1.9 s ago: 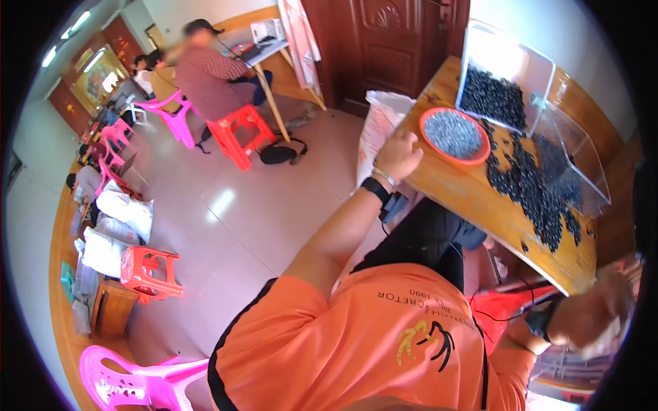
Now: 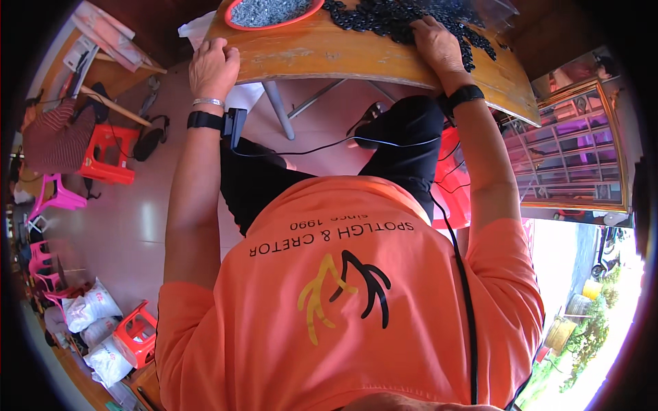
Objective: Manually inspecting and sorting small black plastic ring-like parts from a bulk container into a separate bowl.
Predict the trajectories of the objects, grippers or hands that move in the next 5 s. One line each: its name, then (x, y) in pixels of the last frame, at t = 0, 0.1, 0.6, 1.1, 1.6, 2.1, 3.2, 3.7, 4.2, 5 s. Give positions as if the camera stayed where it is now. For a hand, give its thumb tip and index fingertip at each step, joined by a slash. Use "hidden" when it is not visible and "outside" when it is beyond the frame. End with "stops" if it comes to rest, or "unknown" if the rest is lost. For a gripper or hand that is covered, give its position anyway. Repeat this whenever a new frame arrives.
left hand: (230, 50)/(223, 44) (232, 48)/(225, 41) (241, 59)/(233, 45) outside/(249, 7) outside outside outside outside outside outside
right hand: (417, 30)/(413, 24) (421, 31)/(416, 26) (420, 41)/(417, 36) outside outside (372, 1)/outside (387, 4)/(384, 5) outside (387, 6)/(386, 3) (377, 8)/(375, 4)

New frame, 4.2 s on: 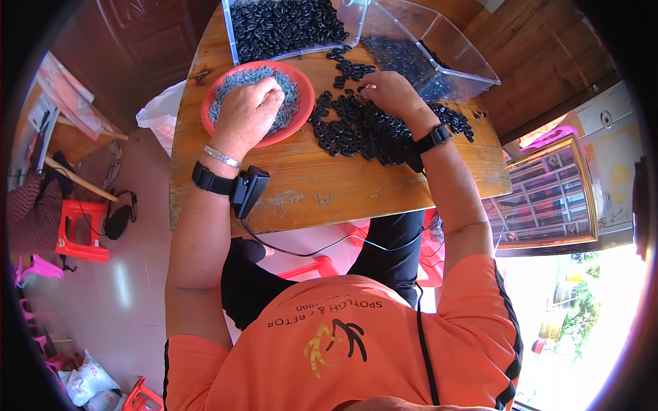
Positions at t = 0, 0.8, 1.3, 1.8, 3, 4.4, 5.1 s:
left hand: (278, 92)/(277, 94) (281, 90)/(277, 95) (281, 90)/(275, 96) (282, 90)/(278, 96) (283, 94)/(286, 99) (250, 81)/(254, 90) (249, 81)/(253, 90)
right hand: (366, 92)/(364, 86) (355, 94)/(351, 88) (364, 86)/(361, 82) (347, 87)/(345, 84) (292, 94)/(290, 90) (279, 104)/(277, 98) (275, 97)/(271, 93)

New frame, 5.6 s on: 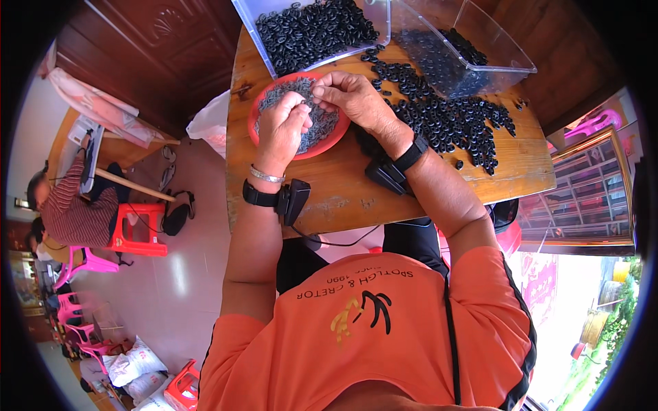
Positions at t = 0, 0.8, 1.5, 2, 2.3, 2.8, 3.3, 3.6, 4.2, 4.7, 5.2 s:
left hand: (304, 105)/(308, 109) (296, 100)/(302, 109) (296, 100)/(300, 104) (300, 104)/(304, 109) (298, 102)/(304, 107) (282, 97)/(287, 99) (285, 98)/(290, 100) (297, 105)/(301, 110) (301, 104)/(306, 110) (294, 103)/(302, 112) (294, 100)/(303, 106)
right hand: (316, 90)/(311, 91) (312, 100)/(309, 101) (312, 108)/(306, 99) (311, 110)/(308, 100) (311, 104)/(305, 96) (314, 127)/(309, 117) (310, 110)/(306, 105) (317, 88)/(312, 88) (308, 103)/(308, 104) (310, 101)/(308, 101) (311, 99)/(308, 97)

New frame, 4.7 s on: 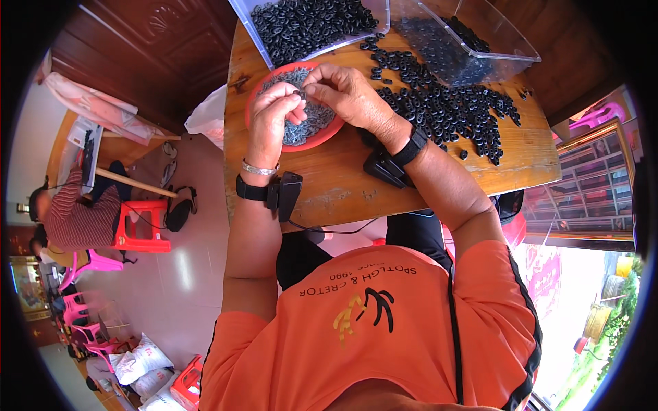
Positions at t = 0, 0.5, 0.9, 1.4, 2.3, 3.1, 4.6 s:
right hand: (308, 91)/(306, 91) (309, 88)/(306, 87) (311, 82)/(310, 83) (310, 85)/(308, 86) (306, 92)/(306, 94) (390, 59)/(390, 56) (353, 73)/(345, 60)

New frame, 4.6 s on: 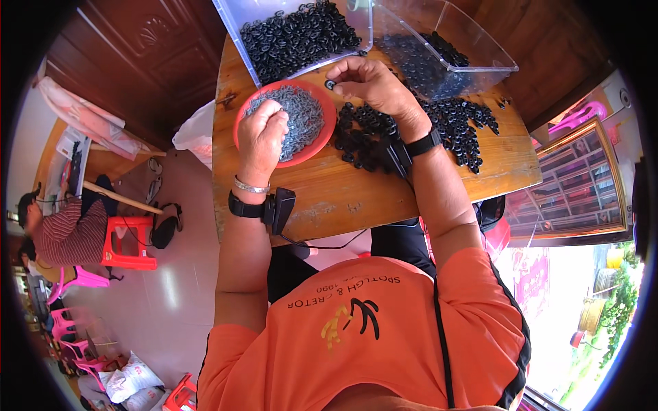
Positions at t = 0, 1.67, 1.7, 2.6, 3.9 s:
small black oval plastic ring: (330, 84) (298, 103) (298, 103) (292, 106) (291, 108)
right hand: (337, 91)/(330, 77) (307, 108)/(298, 95) (307, 108)/(298, 95) (302, 111)/(293, 102) (294, 122)/(292, 102)

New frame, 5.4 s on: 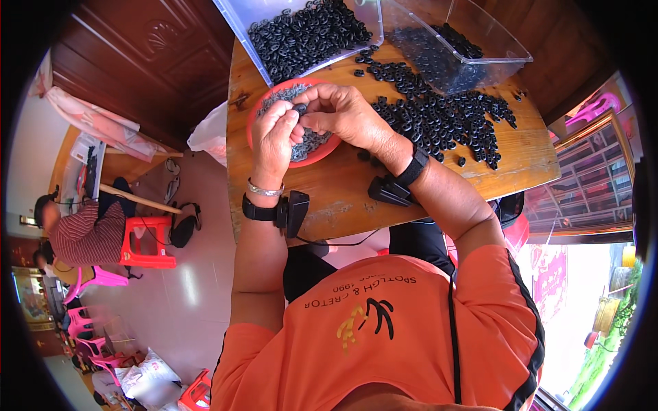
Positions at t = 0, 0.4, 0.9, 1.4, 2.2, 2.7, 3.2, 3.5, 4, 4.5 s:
left hand: (293, 109)/(299, 113) (296, 110)/(301, 119) (294, 109)/(300, 116) (291, 114)/(298, 126) (288, 115)/(298, 122) (289, 114)/(298, 124) (284, 113)/(295, 122) (286, 114)/(297, 129) (291, 113)/(304, 130) (287, 108)/(295, 121)

